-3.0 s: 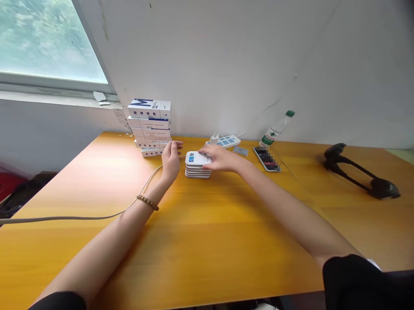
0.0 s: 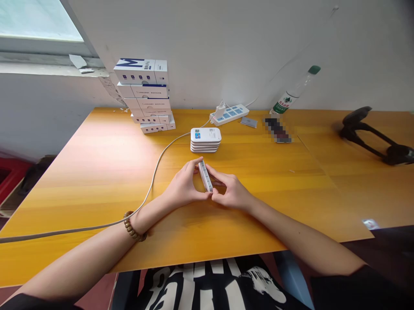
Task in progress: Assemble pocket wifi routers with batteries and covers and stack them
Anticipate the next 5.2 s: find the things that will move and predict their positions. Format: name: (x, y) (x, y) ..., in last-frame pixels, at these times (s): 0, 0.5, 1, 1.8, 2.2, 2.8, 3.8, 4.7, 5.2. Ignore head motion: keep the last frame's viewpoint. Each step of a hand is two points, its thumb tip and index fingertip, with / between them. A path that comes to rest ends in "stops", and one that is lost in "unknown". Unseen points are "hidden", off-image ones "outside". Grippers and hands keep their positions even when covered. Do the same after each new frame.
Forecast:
white pocket wifi router: (206, 176) (205, 179) (211, 184) (211, 187) (211, 185) (197, 177) (192, 176) (191, 174) (191, 173)
white router back cover: hidden (212, 169) (223, 166) (225, 163) (225, 163) (225, 163) (227, 172) stops
black router battery: hidden hidden (210, 183) (210, 185) (212, 183) (214, 173) (210, 175) (210, 172) (209, 170)
left hand: (211, 192)/(204, 159) (213, 194)/(207, 161) (205, 202)/(207, 159) (210, 205)/(213, 166) (209, 202)/(212, 167) (191, 194)/(200, 163) (191, 192)/(203, 163) (195, 191)/(197, 157) (194, 191)/(198, 156)
right hand: (212, 193)/(201, 163) (219, 177)/(208, 166) (224, 169)/(223, 168) (216, 172)/(210, 174) (217, 173)/(214, 176) (216, 171)/(215, 165) (226, 168)/(222, 164) (211, 182)/(204, 164) (225, 184)/(218, 159)

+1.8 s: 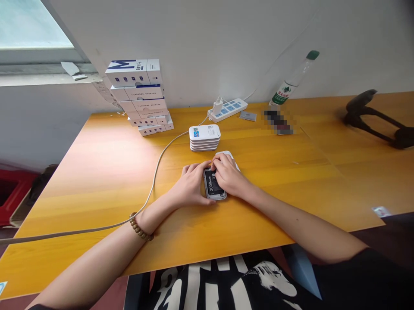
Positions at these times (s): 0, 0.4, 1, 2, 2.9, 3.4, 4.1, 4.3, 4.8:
white pocket wifi router: (213, 185) (213, 183) (198, 176) (193, 176) (192, 173) (191, 172) (190, 172) (187, 174) (187, 174)
white pocket wifi router: (204, 132) (204, 132) (204, 132) (204, 132) (204, 132) (204, 132) (204, 132) (203, 133) (197, 165)
white router back cover: (227, 158) (227, 158) (227, 158) (229, 168) (230, 166) (230, 167) (228, 162) stops
black router battery: (213, 183) (214, 181) (216, 170) (212, 173) (211, 170) stops
left hand: (214, 203)/(214, 164) (212, 200)/(213, 165) (194, 193)/(200, 162) (194, 191)/(204, 161) (198, 190)/(198, 155) (197, 190)/(198, 155) (199, 187)/(199, 154) (196, 167)/(195, 150) (209, 179)/(190, 144)
right hand: (217, 170)/(212, 172) (218, 171)/(216, 174) (218, 169)/(216, 163) (227, 164)/(223, 160) (213, 180)/(205, 162) (227, 181)/(219, 156) (218, 144)/(209, 127) (211, 142)/(200, 127) (200, 168)/(201, 167)

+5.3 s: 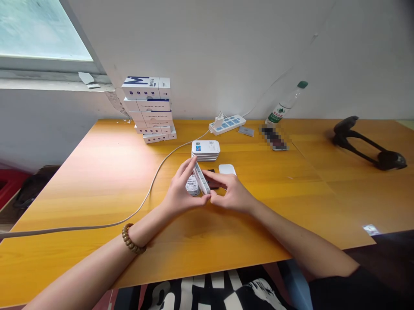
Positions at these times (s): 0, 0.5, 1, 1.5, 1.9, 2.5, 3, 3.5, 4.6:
white pocket wifi router: (201, 178) (202, 179) (196, 181) (198, 176) (194, 173) (206, 187) (211, 192) (200, 179) (191, 166)
white router back cover: hidden (205, 178) (218, 194) (229, 175) (229, 176) (227, 173) stops
black router battery: hidden hidden hidden (200, 173) (196, 169) (208, 184) (214, 190) (214, 179) (210, 179)
left hand: (207, 193)/(198, 156) (209, 196)/(200, 157) (205, 201)/(195, 158) (203, 191)/(194, 160) (200, 185)/(191, 158) (208, 207)/(203, 168) (211, 218)/(209, 175) (205, 200)/(197, 163) (195, 178)/(183, 155)
right hand: (210, 196)/(195, 168) (211, 184)/(204, 168) (223, 182)/(220, 175) (233, 165)/(230, 164) (229, 169)/(224, 164) (212, 196)/(205, 171) (214, 187)/(214, 179) (223, 176)/(231, 172) (209, 187)/(202, 172)

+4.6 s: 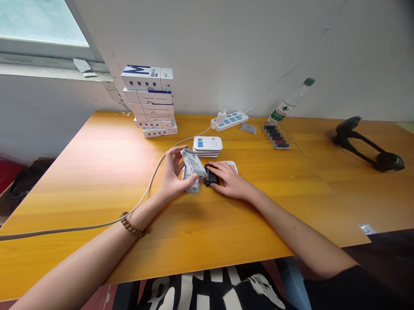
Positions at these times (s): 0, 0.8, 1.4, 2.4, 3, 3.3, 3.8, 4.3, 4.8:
white pocket wifi router: (193, 163) (192, 163) (193, 169) (187, 178) (187, 177) (188, 176) (189, 181) stops
white pocket wifi router: (208, 143) (208, 143) (208, 143) (208, 143) (208, 143) (208, 143) (208, 143) (195, 160) (202, 174)
left hand: (198, 175)/(185, 151) (198, 173)/(185, 151) (197, 181)/(188, 150) (186, 156)/(193, 157) (184, 157)/(193, 158) (184, 156)/(192, 157) (182, 156)/(187, 156) (211, 183)/(192, 153) (215, 197)/(200, 162)
right hand: (210, 184)/(204, 168) (212, 186)/(203, 170) (203, 189)/(202, 153) (190, 195)/(191, 158) (192, 193)/(191, 159) (192, 191)/(189, 161) (214, 153)/(207, 132) (201, 172)/(200, 158) (213, 193)/(196, 160)

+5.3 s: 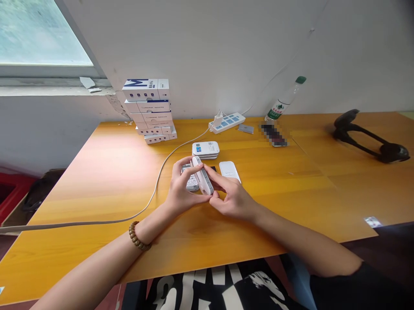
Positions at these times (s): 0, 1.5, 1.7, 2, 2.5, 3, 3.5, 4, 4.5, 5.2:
white pocket wifi router: (202, 176) (195, 173) (196, 173) (195, 173) (196, 173) (197, 174) (203, 185) (204, 185) (187, 164) (184, 163)
black router battery: hidden (198, 171) (198, 170) (197, 170) (198, 171) (199, 172) (206, 182) (206, 182) (213, 156) (211, 174)
left hand: (216, 193)/(204, 166) (200, 189)/(189, 161) (201, 190)/(191, 161) (202, 192)/(191, 158) (203, 193)/(191, 158) (205, 195)/(191, 157) (212, 211)/(198, 161) (210, 213)/(199, 164) (196, 179)/(177, 149) (194, 175)/(176, 151)
right hand: (212, 195)/(199, 163) (234, 185)/(235, 167) (233, 188)/(234, 169) (233, 189)/(227, 162) (229, 190)/(220, 160) (229, 188)/(222, 159) (209, 175)/(206, 171) (210, 170)/(207, 170) (213, 154)/(217, 148) (212, 187)/(203, 167)

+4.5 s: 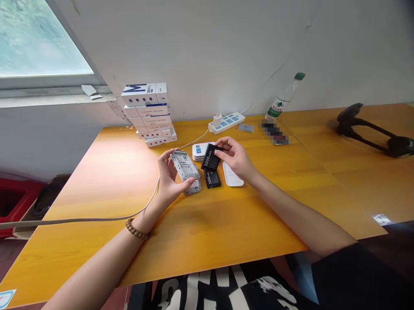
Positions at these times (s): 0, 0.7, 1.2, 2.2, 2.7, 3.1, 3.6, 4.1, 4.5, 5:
white pocket wifi router: (185, 166) (182, 166) (182, 166) (181, 168) (185, 177) stops
white pocket wifi router: (202, 150) (202, 150) (202, 150) (202, 150) (202, 150) (202, 150) (203, 148) (199, 159) (190, 169) (195, 172)
black router battery: (211, 158) (211, 175) (211, 176) (204, 178) stops
left hand: (196, 181)/(176, 152) (193, 177)/(175, 153) (194, 177)/(176, 153) (187, 179)/(178, 151) (174, 158)/(182, 155) (178, 160)/(186, 158) (179, 160)/(187, 158) (201, 179)/(182, 152) (200, 183)/(184, 151) (206, 189)/(188, 150)
right hand: (212, 155)/(216, 149) (213, 188)/(204, 168) (215, 188)/(202, 170) (193, 186)/(185, 145) (196, 194)/(184, 160) (196, 194)/(185, 160) (204, 157)/(198, 142) (198, 166)/(197, 150) (201, 182)/(187, 166) (207, 188)/(190, 162)

